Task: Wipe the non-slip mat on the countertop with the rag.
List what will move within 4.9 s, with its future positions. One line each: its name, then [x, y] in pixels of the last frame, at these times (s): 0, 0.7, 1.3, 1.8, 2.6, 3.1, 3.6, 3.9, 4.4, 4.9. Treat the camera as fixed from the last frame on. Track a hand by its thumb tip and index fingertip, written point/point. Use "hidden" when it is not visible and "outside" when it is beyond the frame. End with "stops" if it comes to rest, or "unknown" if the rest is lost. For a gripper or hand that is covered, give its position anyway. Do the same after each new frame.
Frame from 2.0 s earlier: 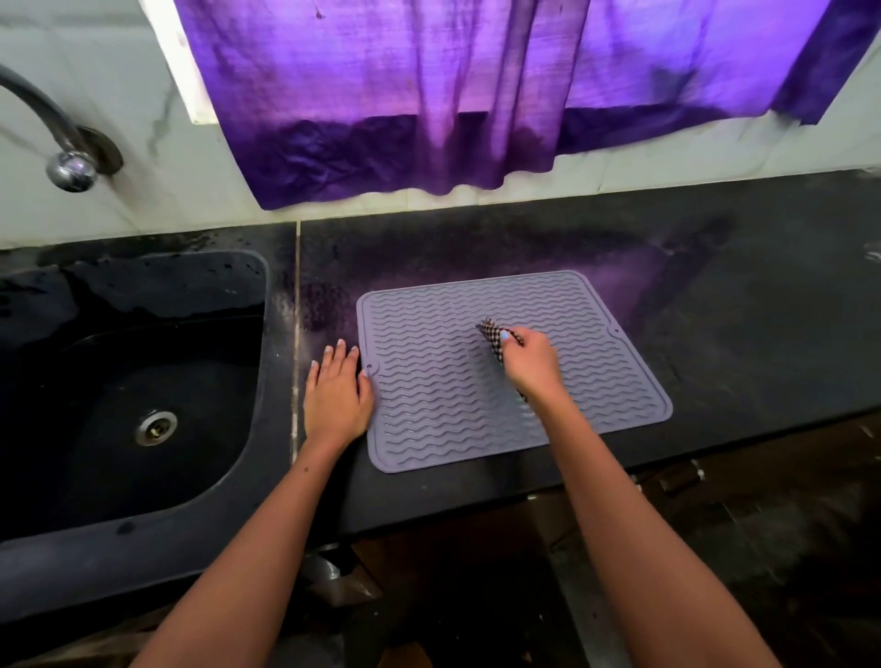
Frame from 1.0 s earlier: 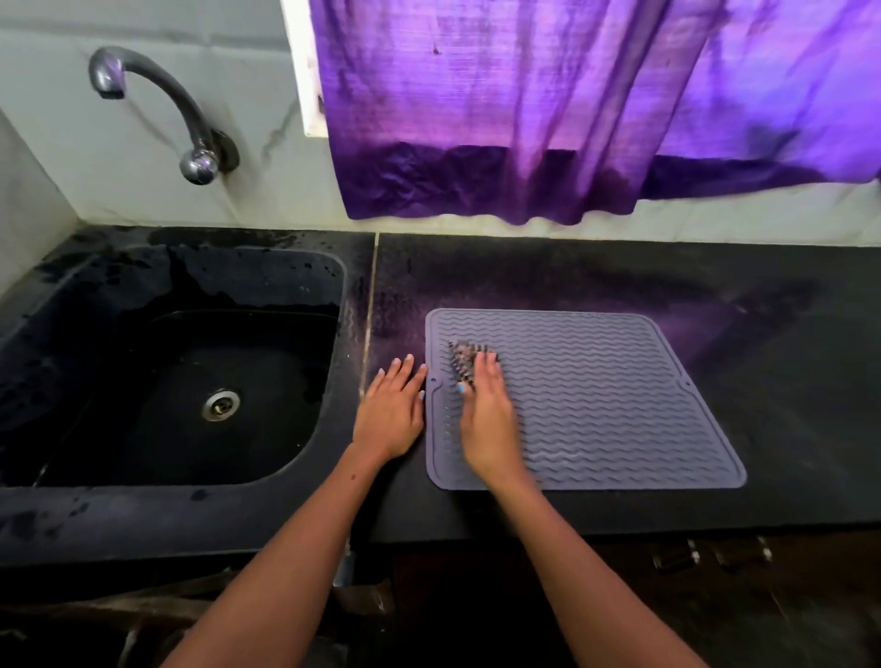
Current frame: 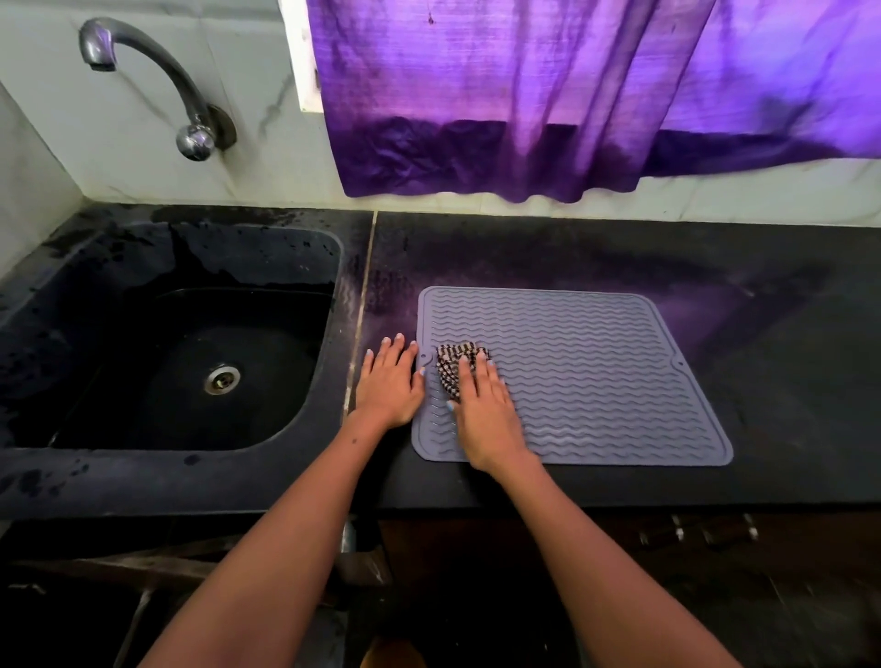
black and white checkered rag: [460, 365] [519, 337] [519, 366] [580, 374] [648, 380] [645, 376] [698, 392] [697, 390] [667, 363] [677, 347]
right hand: [453, 392]/[467, 351] [524, 357]/[530, 324] [511, 395]/[514, 352] [563, 401]/[579, 365] [633, 401]/[648, 368] [654, 396]/[646, 369] [672, 418]/[693, 385] [680, 415]/[687, 384] [649, 386]/[670, 357] [682, 338]/[676, 339]

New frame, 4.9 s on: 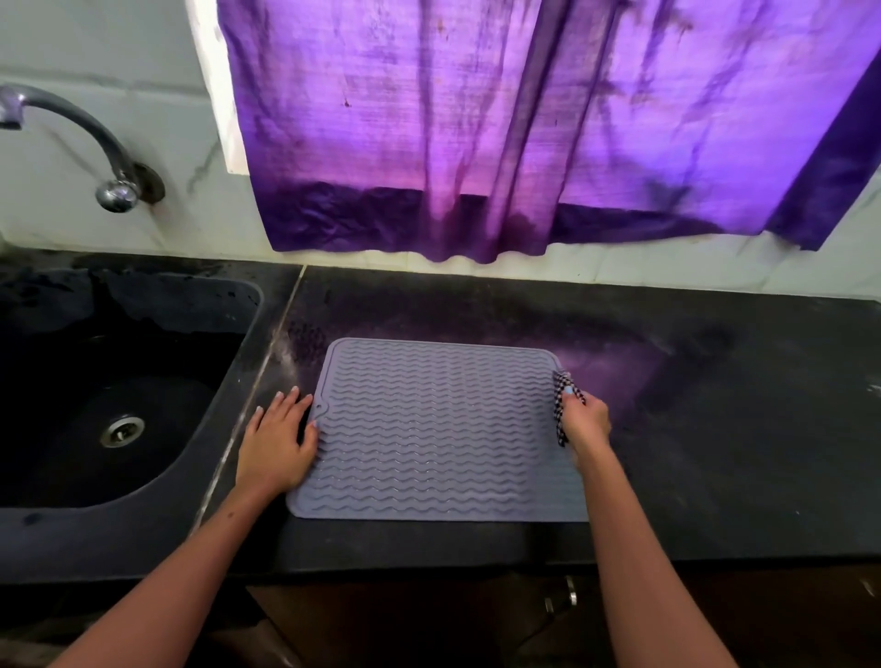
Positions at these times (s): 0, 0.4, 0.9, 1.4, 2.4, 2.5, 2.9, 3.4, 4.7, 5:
black and white checkered rag: [566, 399] [529, 393] [531, 375] [470, 385] [418, 384] [420, 376] [358, 394] [372, 380] [317, 433] [391, 398]
left hand: [313, 422]/[305, 396] [313, 420]/[305, 396] [310, 418]/[307, 393] [305, 422]/[305, 394] [305, 422]/[306, 394] [304, 422]/[307, 393] [297, 425]/[305, 395] [287, 435]/[303, 394] [280, 437]/[299, 410] [294, 430]/[301, 405]
right hand: [566, 391]/[567, 392] [498, 407]/[530, 384] [532, 373]/[537, 373] [442, 403]/[476, 379] [405, 405]/[423, 379] [413, 385]/[427, 372] [345, 429]/[365, 383] [369, 392]/[386, 372] [308, 474]/[317, 427] [384, 422]/[396, 393]

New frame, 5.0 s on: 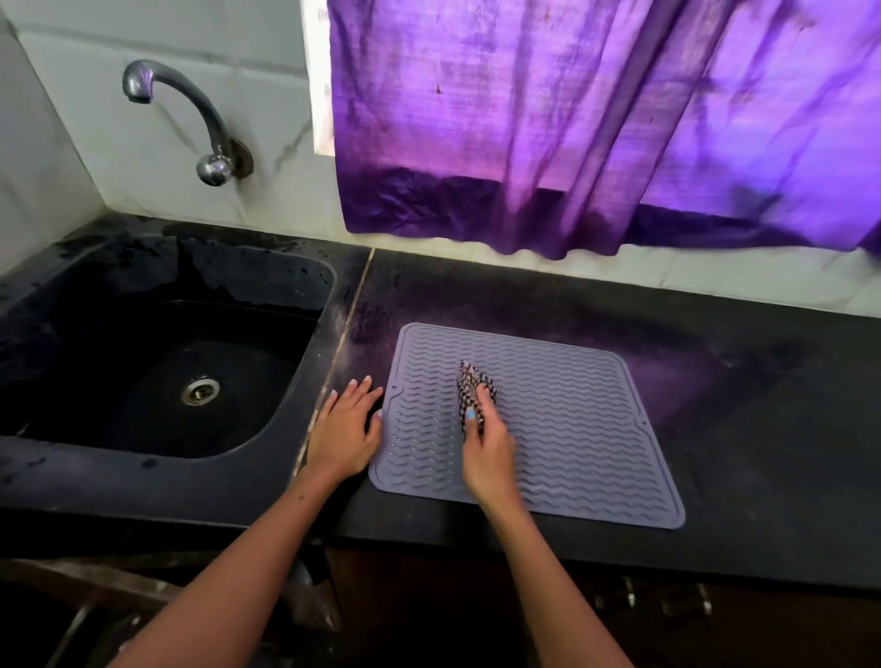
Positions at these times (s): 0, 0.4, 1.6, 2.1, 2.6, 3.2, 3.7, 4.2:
black and white checkered rag: [474, 387] [460, 419] [543, 418] [553, 433] [607, 419] [604, 432] [633, 440] [654, 441]
right hand: [467, 410]/[477, 383] [440, 453]/[457, 410] [552, 435]/[558, 408] [527, 465]/[544, 420] [614, 432]/[621, 415] [592, 458]/[598, 426] [608, 464]/[632, 433] [664, 461]/[662, 435]

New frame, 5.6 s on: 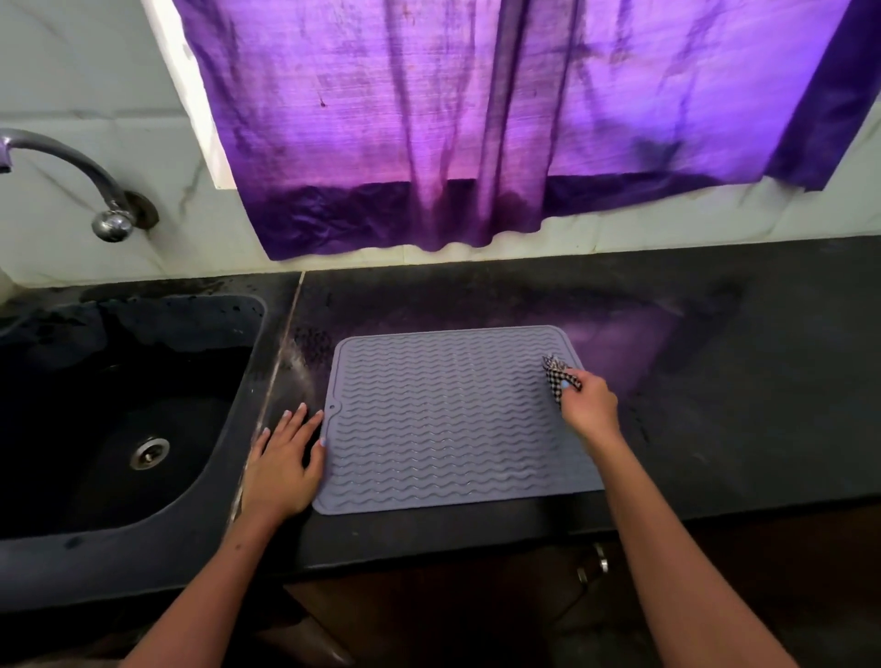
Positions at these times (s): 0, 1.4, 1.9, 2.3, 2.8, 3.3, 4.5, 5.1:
black and white checkered rag: [559, 376] [435, 407] [385, 398] [383, 369] [338, 399] [343, 420] [408, 409] [438, 403]
left hand: [322, 439]/[318, 410] [319, 440]/[317, 412] [309, 444]/[315, 412] [306, 445]/[316, 412] [305, 447]/[314, 414] [304, 447]/[315, 414] [322, 434]/[315, 412] [320, 418]/[311, 393]
right hand: [569, 388]/[566, 371] [436, 424]/[437, 415] [381, 440]/[375, 389] [381, 383]/[387, 351] [329, 436]/[337, 390] [339, 473]/[340, 416] [404, 438]/[407, 397] [420, 435]/[433, 391]

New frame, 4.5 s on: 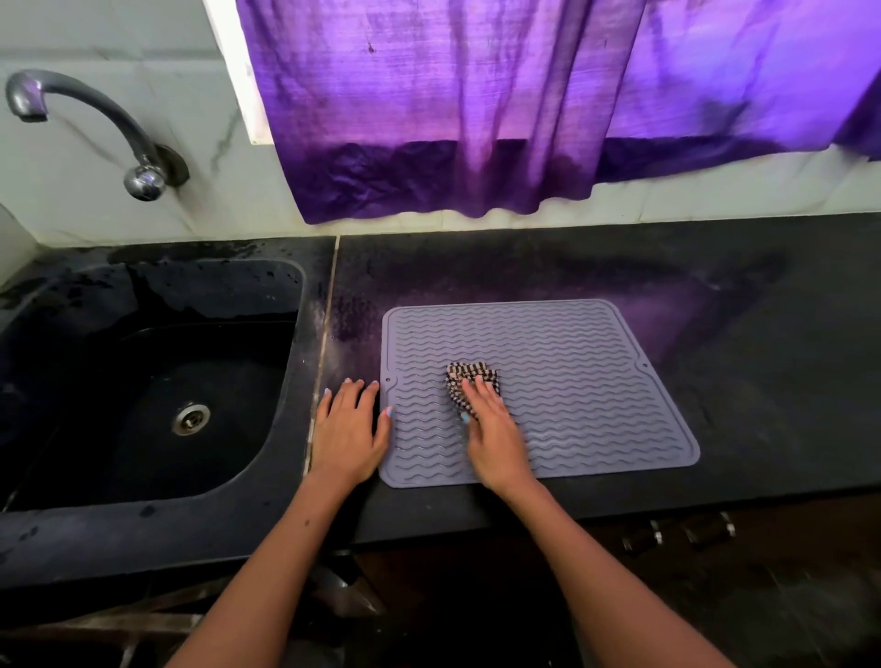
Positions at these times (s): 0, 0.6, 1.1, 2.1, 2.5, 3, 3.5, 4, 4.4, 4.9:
black and white checkered rag: [471, 384] [500, 379] [559, 347] [592, 343] [604, 336] [603, 326] [631, 351] [632, 352] [643, 382] [660, 388]
left hand: [388, 408]/[371, 385] [381, 391]/[365, 365] stops
right hand: [468, 413]/[469, 372] [483, 410]/[494, 366] [555, 365]/[561, 332] [572, 369]/[592, 332] [611, 328]/[610, 314] [580, 344]/[600, 316] [623, 375]/[623, 344] [629, 378]/[621, 347] [627, 416]/[644, 370] [667, 396]/[666, 373]

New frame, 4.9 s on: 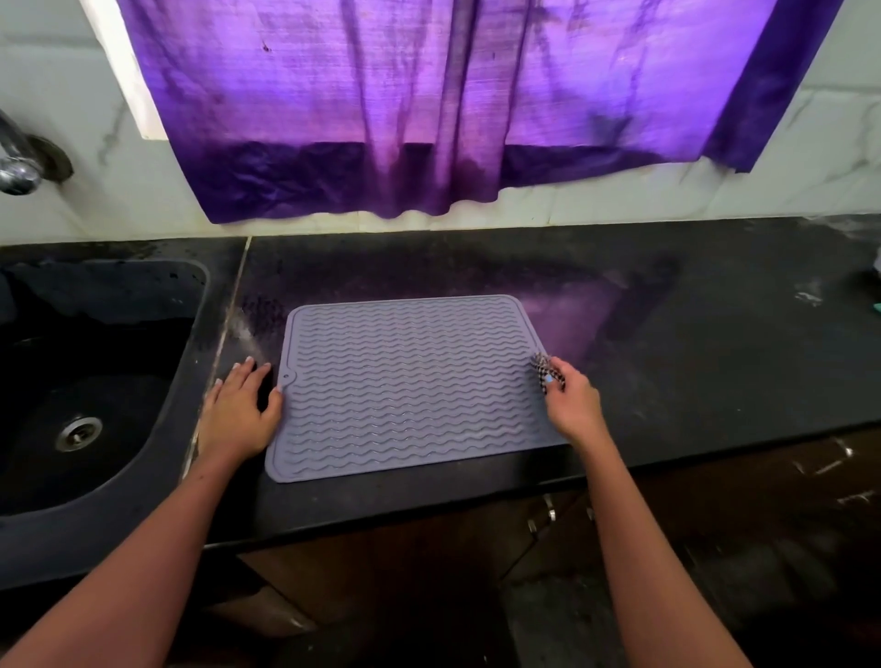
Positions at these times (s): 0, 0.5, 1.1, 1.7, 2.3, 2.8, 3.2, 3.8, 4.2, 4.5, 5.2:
black and white checkered rag: [546, 372] [546, 383] [500, 385] [439, 376] [430, 376] [369, 397] [360, 369] [332, 387] [300, 400] [295, 395] [305, 349]
left hand: [278, 389]/[263, 366] [278, 390]/[263, 366] [277, 390]/[262, 366] [276, 390]/[262, 365] [276, 389]/[262, 362] [276, 390]/[261, 363] [270, 390]/[262, 365] [260, 398]/[261, 367] stops
right hand: [551, 379]/[553, 358] [534, 407]/[539, 375] [490, 416]/[499, 375] [439, 399]/[449, 356] [430, 383]/[437, 357] [356, 431]/[364, 377] [349, 375]/[360, 348] [322, 402]/[334, 369] [275, 485]/[286, 419] [282, 423]/[287, 385] [297, 386]/[291, 342]

